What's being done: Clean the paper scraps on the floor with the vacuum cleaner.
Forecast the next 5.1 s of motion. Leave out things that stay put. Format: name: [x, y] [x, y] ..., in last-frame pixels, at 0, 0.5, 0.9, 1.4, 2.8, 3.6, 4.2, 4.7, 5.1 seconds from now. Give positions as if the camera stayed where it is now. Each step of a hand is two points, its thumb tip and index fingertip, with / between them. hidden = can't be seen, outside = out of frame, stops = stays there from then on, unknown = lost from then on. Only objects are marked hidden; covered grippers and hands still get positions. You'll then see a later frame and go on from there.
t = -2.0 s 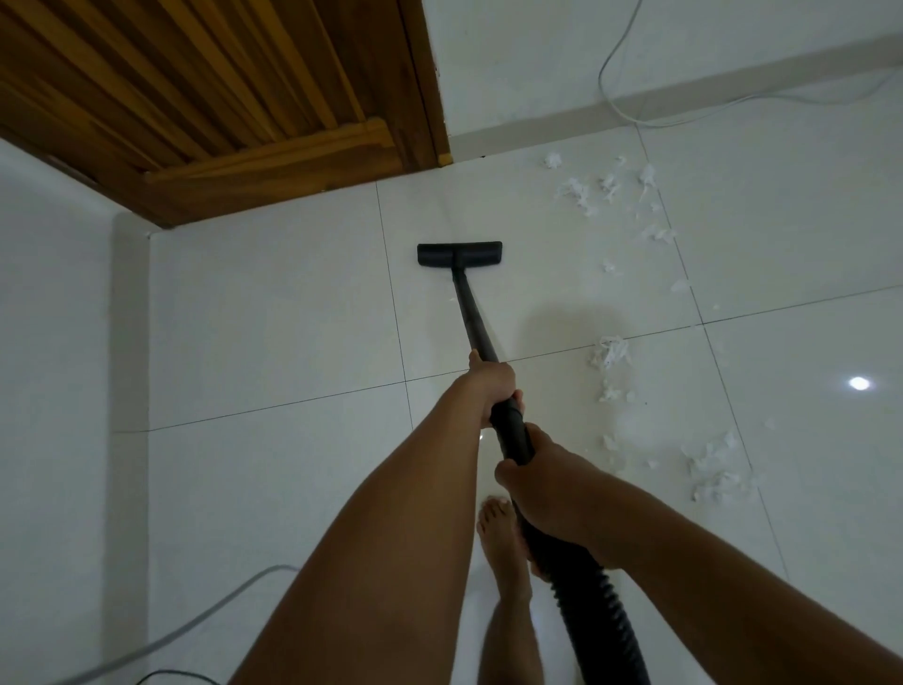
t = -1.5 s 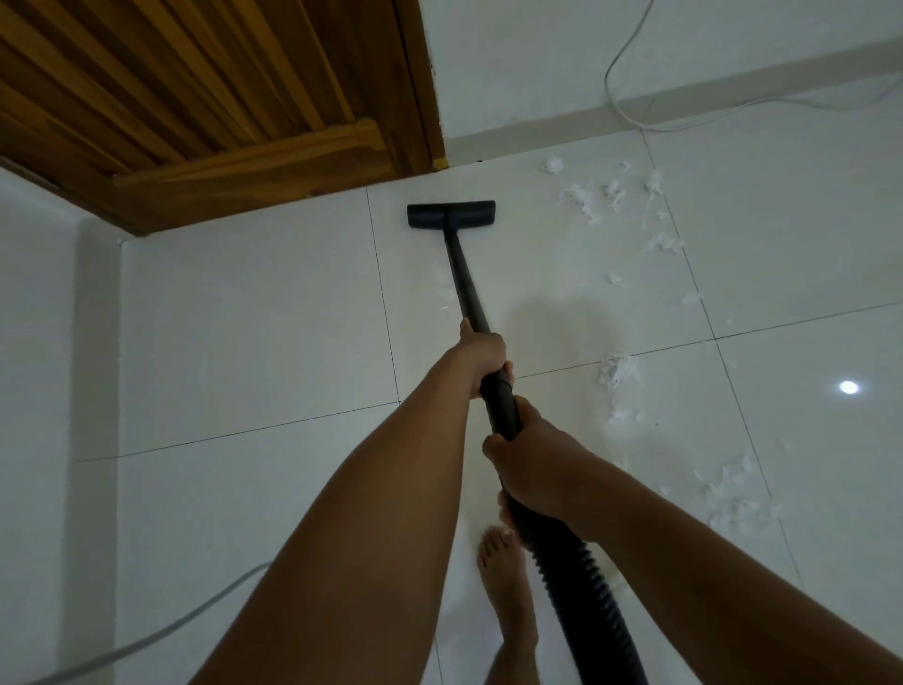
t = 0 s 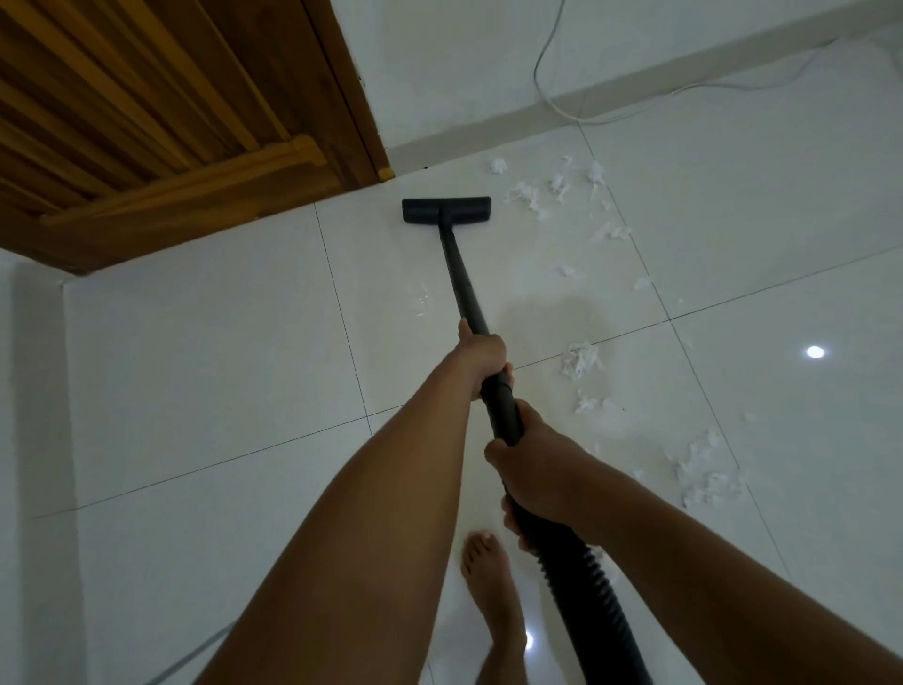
vacuum cleaner with black wand and hose: [477, 323] [465, 309] [509, 385] [592, 507] [591, 635] outside outside outside outside
left hand: [492, 347]/[464, 321] [478, 329]/[454, 306] [518, 405]/[497, 376] [592, 514]/[571, 475] [588, 622]/[565, 572] outside outside outside outside
right hand: [496, 447]/[496, 412] [477, 418]/[482, 386] [530, 530]/[531, 487] outside/[631, 681] outside outside outside outside outside

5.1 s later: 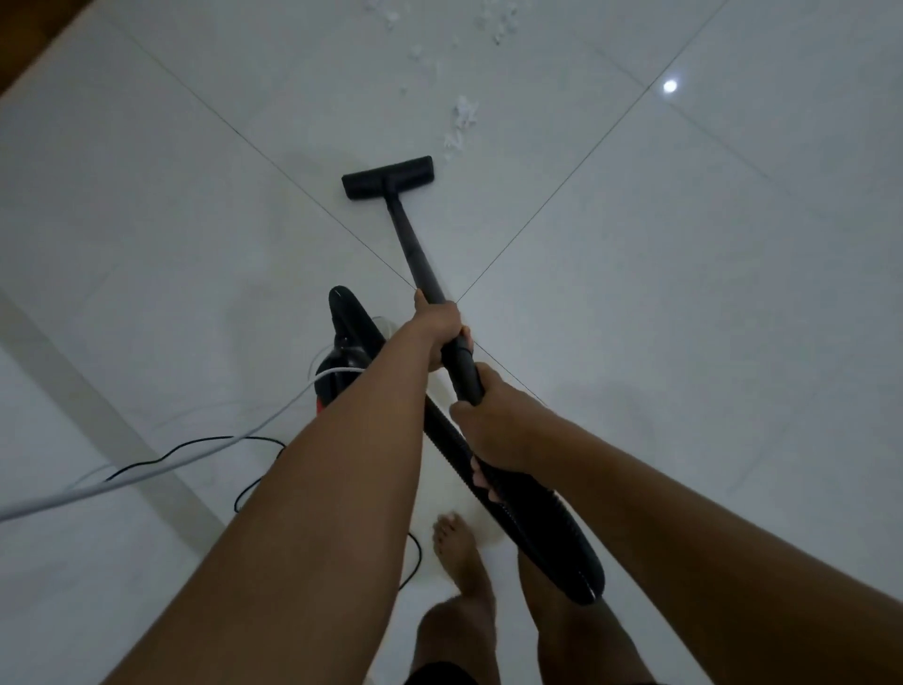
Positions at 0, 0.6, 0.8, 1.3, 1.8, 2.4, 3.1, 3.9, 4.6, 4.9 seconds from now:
vacuum cleaner with black wand and hose: [432, 292] [441, 361] [454, 387] [472, 375] [481, 305] [502, 315] [509, 284] [518, 224] [497, 133] [517, 128]
left hand: [449, 317]/[434, 298] [454, 376]/[448, 349] [466, 398]/[459, 369] [484, 387]/[476, 364] [489, 321]/[477, 302] [513, 334]/[488, 301] [519, 305]/[491, 277] [526, 243]/[496, 225] [509, 159]/[477, 150] [526, 153]/[490, 143]
right hand: [457, 408]/[462, 372] [434, 495]/[435, 462] [462, 530]/[468, 486] [463, 504]/[478, 463] [488, 415]/[504, 381] [498, 430]/[513, 399] [515, 403]/[523, 363] [542, 300]/[548, 275] [531, 204]/[538, 170] [552, 198]/[557, 169]

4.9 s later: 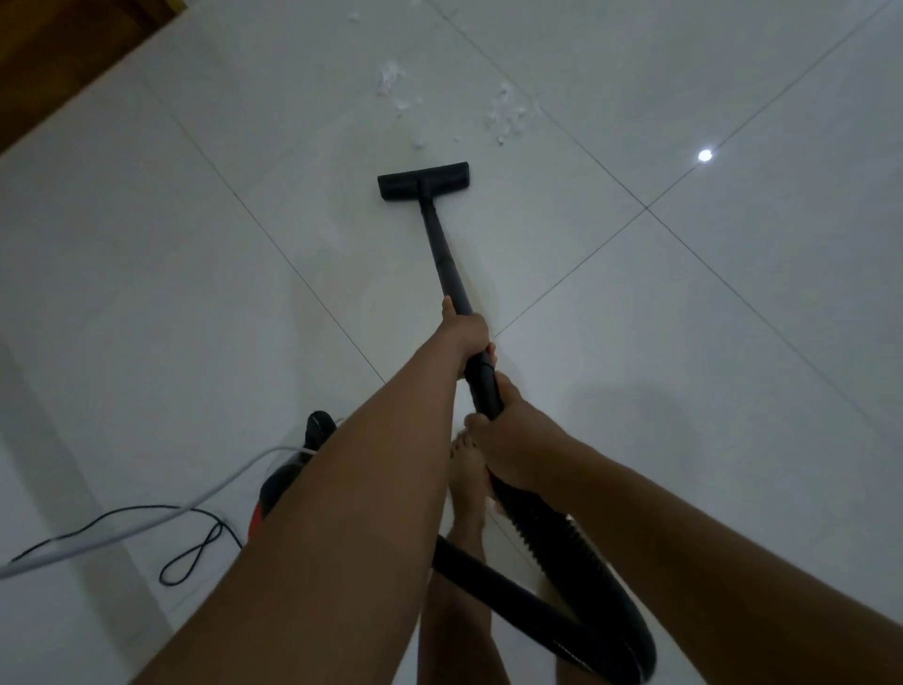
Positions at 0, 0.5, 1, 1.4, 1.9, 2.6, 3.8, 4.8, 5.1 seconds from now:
vacuum cleaner with black wand and hose: [461, 305] [518, 365] [500, 311] [506, 294] [522, 361] [522, 357] [526, 336] [521, 344] [518, 332]
left hand: [475, 321]/[444, 297] [526, 374]/[493, 351] [511, 322]/[478, 303] [515, 308]/[482, 289] [529, 363]/[497, 342] [532, 362]/[500, 343] [536, 346]/[502, 325] [529, 349]/[496, 329] [530, 340]/[494, 321]
right hand: [474, 410]/[493, 363] [553, 487]/[554, 441] [532, 402]/[539, 366] [538, 388]/[546, 353] [550, 465]/[556, 424] [550, 460]/[560, 423] [555, 443]/[559, 408] [547, 446]/[560, 400] [545, 432]/[558, 385]

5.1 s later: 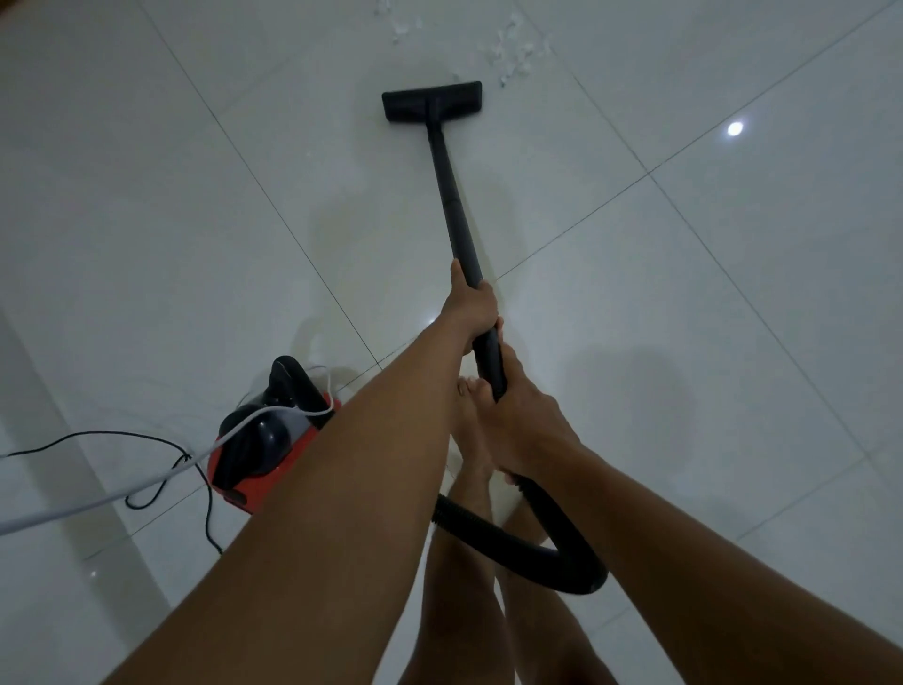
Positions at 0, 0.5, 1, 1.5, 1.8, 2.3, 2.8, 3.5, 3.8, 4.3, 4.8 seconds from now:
vacuum cleaner with black wand and hose: [470, 273] [481, 253] [460, 123] [443, 50] [450, 16] outside outside outside outside outside outside
left hand: [485, 283]/[453, 260] [498, 268]/[463, 247] [480, 148]/[446, 136] [463, 81]/[430, 73] [470, 47]/[437, 42] [506, 13]/[467, 15] [511, 1]/[472, 1] [512, 43]/[466, 32] outside outside outside
right hand: [476, 376]/[500, 331] [496, 359]/[513, 313] [480, 204]/[497, 166] [459, 118]/[476, 89] [467, 85]/[482, 46] [528, 37]/[523, 2] [531, 24]/outside [526, 46]/[525, 29] outside outside outside

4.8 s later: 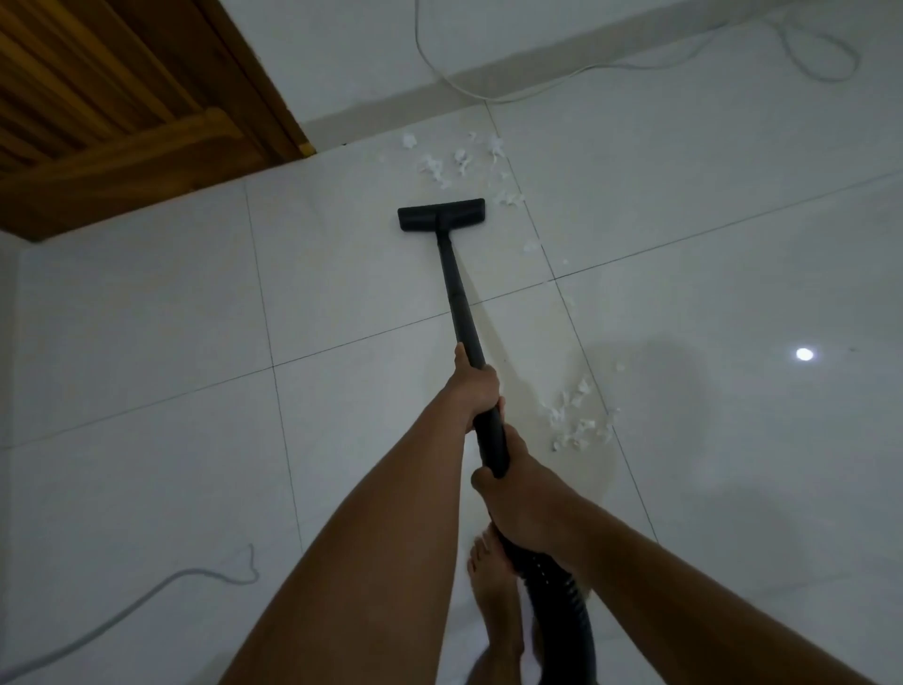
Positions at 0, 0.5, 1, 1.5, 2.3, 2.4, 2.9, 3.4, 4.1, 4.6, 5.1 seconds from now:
vacuum cleaner with black wand and hose: [474, 354] [503, 347] [487, 302] [463, 244] [441, 198] [437, 191] [429, 185] [416, 147] [432, 199] [494, 329] [511, 462]
left hand: [488, 371]/[457, 343] [518, 366]/[482, 340] [501, 322]/[470, 300] [477, 265]/[449, 248] [456, 223]/[432, 207] [452, 218]/[430, 202] [449, 220]/[430, 209] [435, 182]/[423, 176] [453, 233]/[432, 222] [512, 356]/[478, 329] [526, 481]/[492, 439]
right hand: [479, 469]/[492, 413] [528, 464]/[530, 409] [498, 395]/[510, 353] [473, 321]/[483, 285] [442, 263]/[453, 240] [439, 253]/[450, 234] [425, 242]/[444, 226] [408, 198]/[421, 191] [434, 261]/[449, 243] [517, 438]/[522, 402] [530, 635]/[544, 557]

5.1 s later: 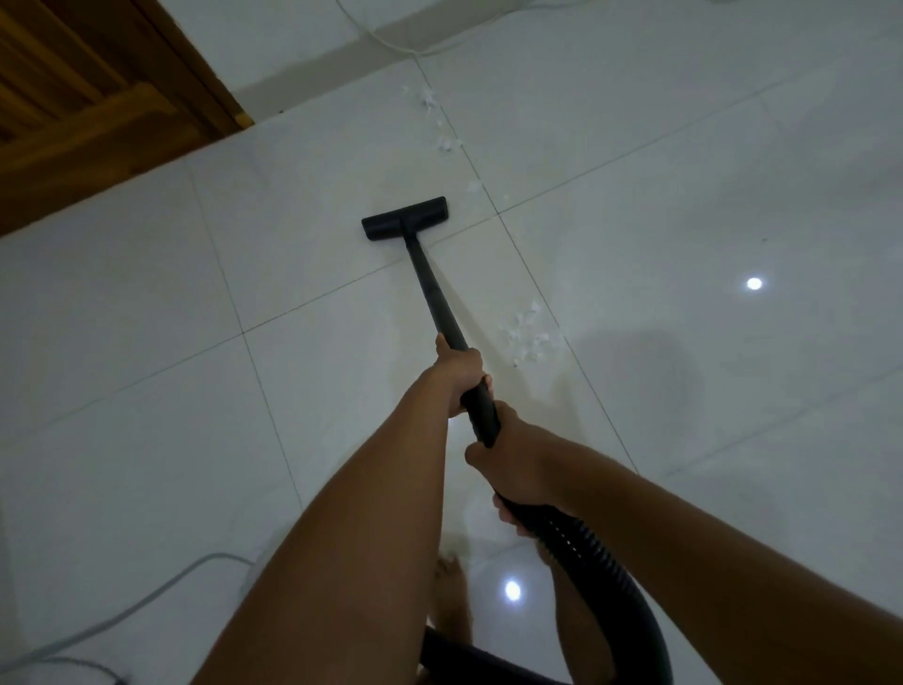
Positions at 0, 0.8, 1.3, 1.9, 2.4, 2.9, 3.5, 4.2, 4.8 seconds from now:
vacuum cleaner with black wand and hose: [454, 339] [407, 558] outside outside outside outside outside outside outside
left hand: [473, 361]/[443, 337] [424, 567]/[403, 517] outside/[387, 674] outside outside outside outside/[413, 662] outside/[426, 652] outside/[464, 635]
right hand: [470, 449]/[484, 403] outside/[413, 648] outside outside outside outside outside outside outside

